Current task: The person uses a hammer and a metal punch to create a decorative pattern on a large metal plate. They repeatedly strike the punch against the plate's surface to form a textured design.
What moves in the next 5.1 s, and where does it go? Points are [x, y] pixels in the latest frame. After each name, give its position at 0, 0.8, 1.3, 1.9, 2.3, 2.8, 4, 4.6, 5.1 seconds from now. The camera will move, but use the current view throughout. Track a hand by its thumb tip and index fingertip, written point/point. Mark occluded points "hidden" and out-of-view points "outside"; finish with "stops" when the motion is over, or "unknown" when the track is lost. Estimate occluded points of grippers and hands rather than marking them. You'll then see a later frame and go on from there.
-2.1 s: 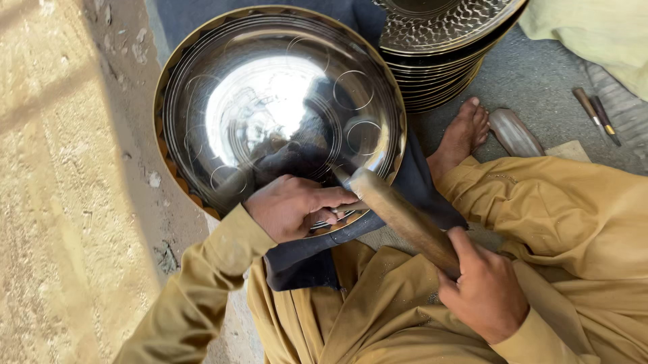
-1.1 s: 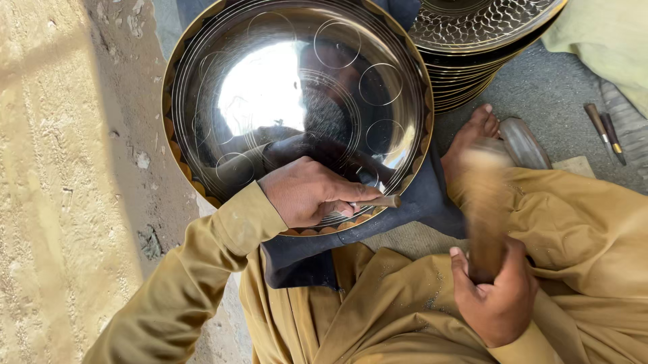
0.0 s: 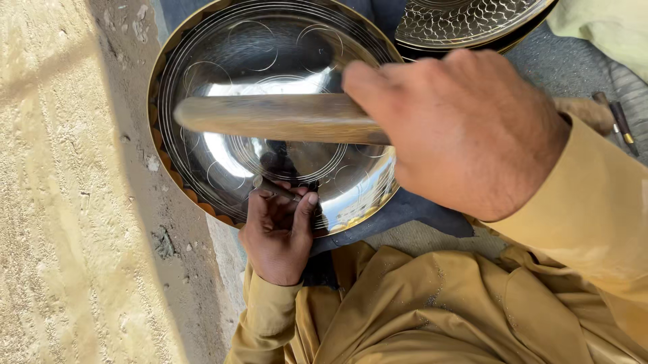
wooden stick mallet: [354, 118] [447, 180] [479, 209] [422, 138] [387, 124] [360, 127] [466, 176] [363, 133] [349, 117]
small metal punch: [278, 190] [329, 178] [371, 192] [318, 176] [281, 189] [285, 188] [355, 175] [284, 188] [272, 194]
left hand: [311, 197]/[291, 192] [331, 199]/[333, 168] [342, 207]/[378, 185] [326, 194]/[322, 163] [309, 193]/[290, 191] [319, 196]/[297, 191] [335, 191]/[351, 162] [309, 188]/[291, 190] [307, 189]/[285, 187]
right hand: [405, 127]/[371, 84] [475, 220]/[467, 169] [468, 237]/[501, 217] [465, 196]/[458, 152] [436, 139]/[383, 87] [421, 137]/[386, 98] [473, 220]/[486, 191] [385, 135]/[364, 112] [339, 122]/[332, 77]

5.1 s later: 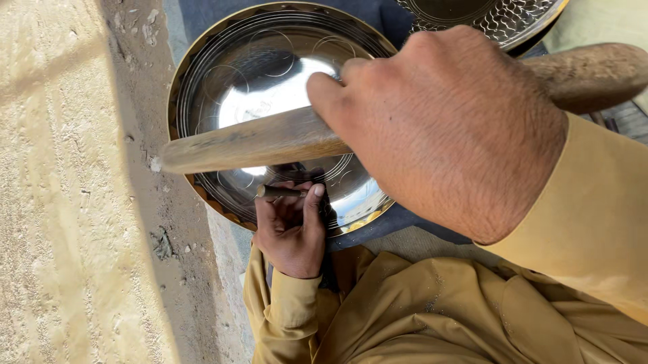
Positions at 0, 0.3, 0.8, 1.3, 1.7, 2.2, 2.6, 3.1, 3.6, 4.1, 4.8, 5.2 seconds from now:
wooden stick mallet: [370, 119] [417, 133] [453, 188] [441, 150] [376, 139] [313, 147] [327, 121] [378, 129] [460, 136] [411, 122] [418, 130] [422, 135]
small metal punch: [280, 192] [298, 182] [364, 175] [342, 169] [285, 184] [271, 196] [260, 204] [268, 182] [318, 172] [285, 190] [284, 189] [336, 179]
left hand: [316, 189]/[294, 186] [322, 188]/[307, 178] [330, 189]/[367, 166] [325, 185]/[341, 151] [310, 187]/[291, 182] [319, 195]/[263, 174] [306, 196]/[271, 190] [301, 181]/[290, 171] [315, 189]/[323, 151] [309, 186]/[288, 176] [318, 187]/[296, 187] [342, 194]/[347, 150]
right hand: [359, 124]/[355, 79] [423, 141]/[414, 109] [464, 225]/[477, 194] [475, 202]/[478, 149] [407, 144]/[390, 122] [283, 193]/[310, 170] [302, 175]/[313, 150] [385, 128]/[360, 84] [485, 180]/[487, 132] [345, 146]/[340, 126] [340, 136]/[341, 116] [456, 177]/[464, 133]

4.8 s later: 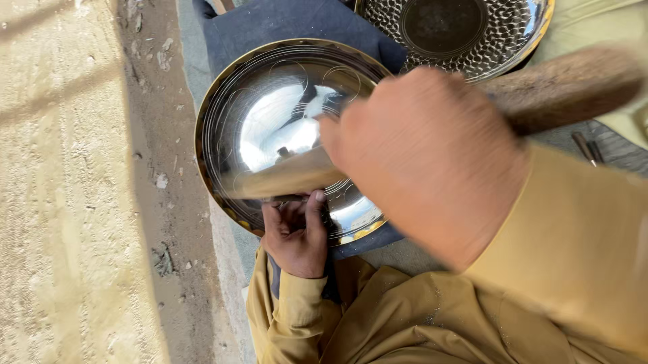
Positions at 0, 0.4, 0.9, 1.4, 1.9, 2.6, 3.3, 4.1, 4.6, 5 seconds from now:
wooden stick mallet: [405, 140] [411, 149] [446, 215] [406, 137] [432, 115] [404, 127] [437, 160] [426, 141] [389, 133] [453, 136]
small metal punch: [287, 198] [335, 188] [366, 189] [284, 201] [318, 187] [320, 180] [357, 173] [208, 186] [212, 211] [344, 165]
shiny gold-rimmed plate with engraved circles: [303, 143] [303, 143] [303, 143] [300, 152] [299, 147] [304, 134] [304, 134] [309, 138] [284, 151] [309, 136]
left hand: [318, 197]/[298, 196] [341, 202]/[345, 162] [343, 199]/[375, 177] [307, 214]/[290, 189] [341, 200]/[322, 176] [339, 195]/[323, 172] [355, 200]/[358, 165] [254, 191]/[235, 171] [242, 225]/[217, 202] [348, 194]/[344, 160]
right hand: [340, 145]/[341, 128] [441, 185]/[447, 147] [471, 246]/[479, 215] [415, 183]/[427, 146] [414, 173]/[441, 137] [459, 161]/[434, 118] [459, 186]/[456, 147] [422, 188]/[446, 147] [395, 181]/[406, 155] [425, 180]/[451, 152]

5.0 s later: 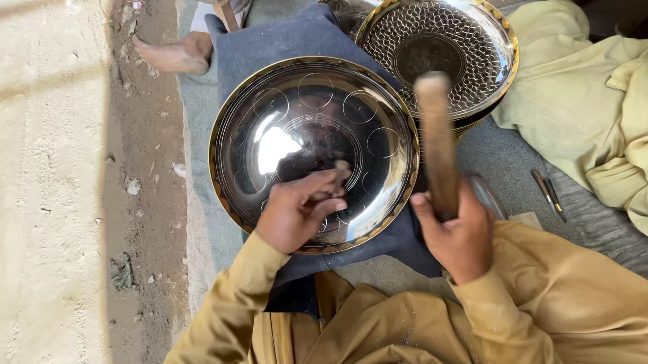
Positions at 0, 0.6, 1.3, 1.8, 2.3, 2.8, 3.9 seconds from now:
wooden stick mallet: [439, 162] [439, 234] [425, 186] [404, 154] [437, 213] [428, 206] [445, 196]
small metal punch: [339, 177] [381, 203] [340, 179] [311, 181] [361, 194] [351, 191] [328, 189]
left hand: [340, 205]/[340, 172] [353, 210]/[387, 194] [337, 197]/[337, 166] [328, 199]/[322, 173] [346, 208]/[366, 183] [346, 206]/[356, 177] [334, 207]/[328, 175]
right hand: [412, 199]/[437, 176] [437, 264]/[455, 234] [458, 225]/[456, 180] [449, 188]/[442, 146] [455, 264]/[466, 224] [440, 253]/[451, 222] [485, 216]/[458, 173]

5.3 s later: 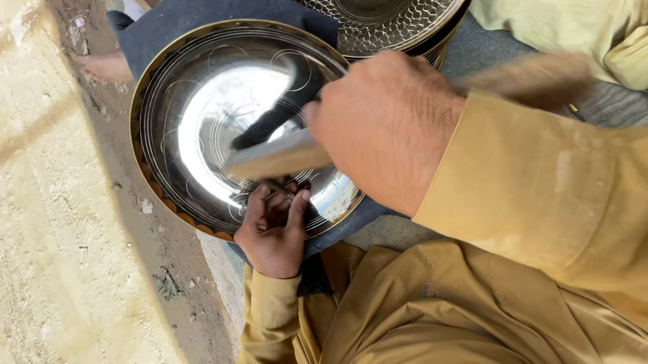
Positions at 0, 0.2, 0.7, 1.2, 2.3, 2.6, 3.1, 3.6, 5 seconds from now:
wooden stick mallet: [395, 123] [358, 111] [398, 123] [429, 204] [381, 111] [410, 124] [420, 201] [418, 217] [377, 122]
small metal punch: [281, 189] [289, 179] [308, 176] [359, 196] [280, 185] [320, 173] [353, 190] [353, 209] [281, 173]
left hand: [301, 197]/[280, 184] [311, 197]/[299, 178] [322, 197]/[309, 160] [335, 207]/[361, 184] [310, 198]/[286, 173] [324, 199]/[323, 157] [335, 209]/[359, 181] [338, 220]/[369, 202] [293, 202]/[269, 177]
right hand: [354, 131]/[338, 108] [396, 112]/[351, 65] [455, 174]/[428, 104] [433, 233]/[450, 205] [404, 126]/[373, 84] [450, 158]/[434, 104] [443, 242]/[446, 193] [435, 240]/[440, 213] [411, 136]/[386, 112]

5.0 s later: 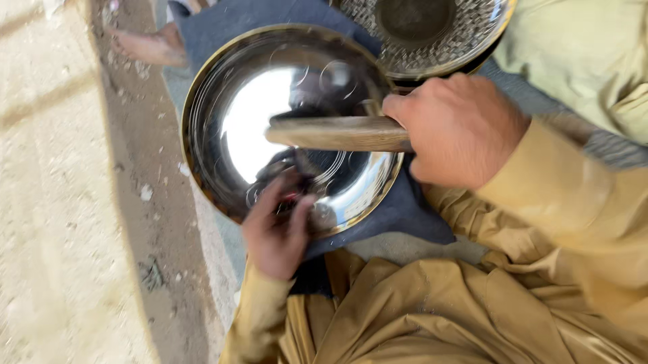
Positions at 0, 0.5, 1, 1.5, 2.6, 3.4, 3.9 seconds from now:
wooden stick mallet: [400, 133] [416, 52] [398, 96] [451, 133] [458, 171] [485, 151] [411, 136]
small metal punch: [302, 170] [219, 250] [269, 211] [338, 149] [365, 154] [350, 149] [314, 167]
shiny gold-rimmed plate with engraved circles: [293, 131] [286, 144] [285, 154] [285, 128] stops
left hand: [309, 199]/[290, 172] [249, 259]/[223, 239] [290, 230]/[268, 198] [343, 174]/[341, 134] [350, 175]/[363, 145] [342, 169]/[350, 133] [324, 173]/[305, 155]
right hand: [430, 150]/[409, 126] [398, 121]/[411, 99] [398, 151]/[406, 123] [475, 181]/[480, 133] [468, 207]/[481, 172] [470, 190]/[500, 165] [455, 161]/[432, 123]

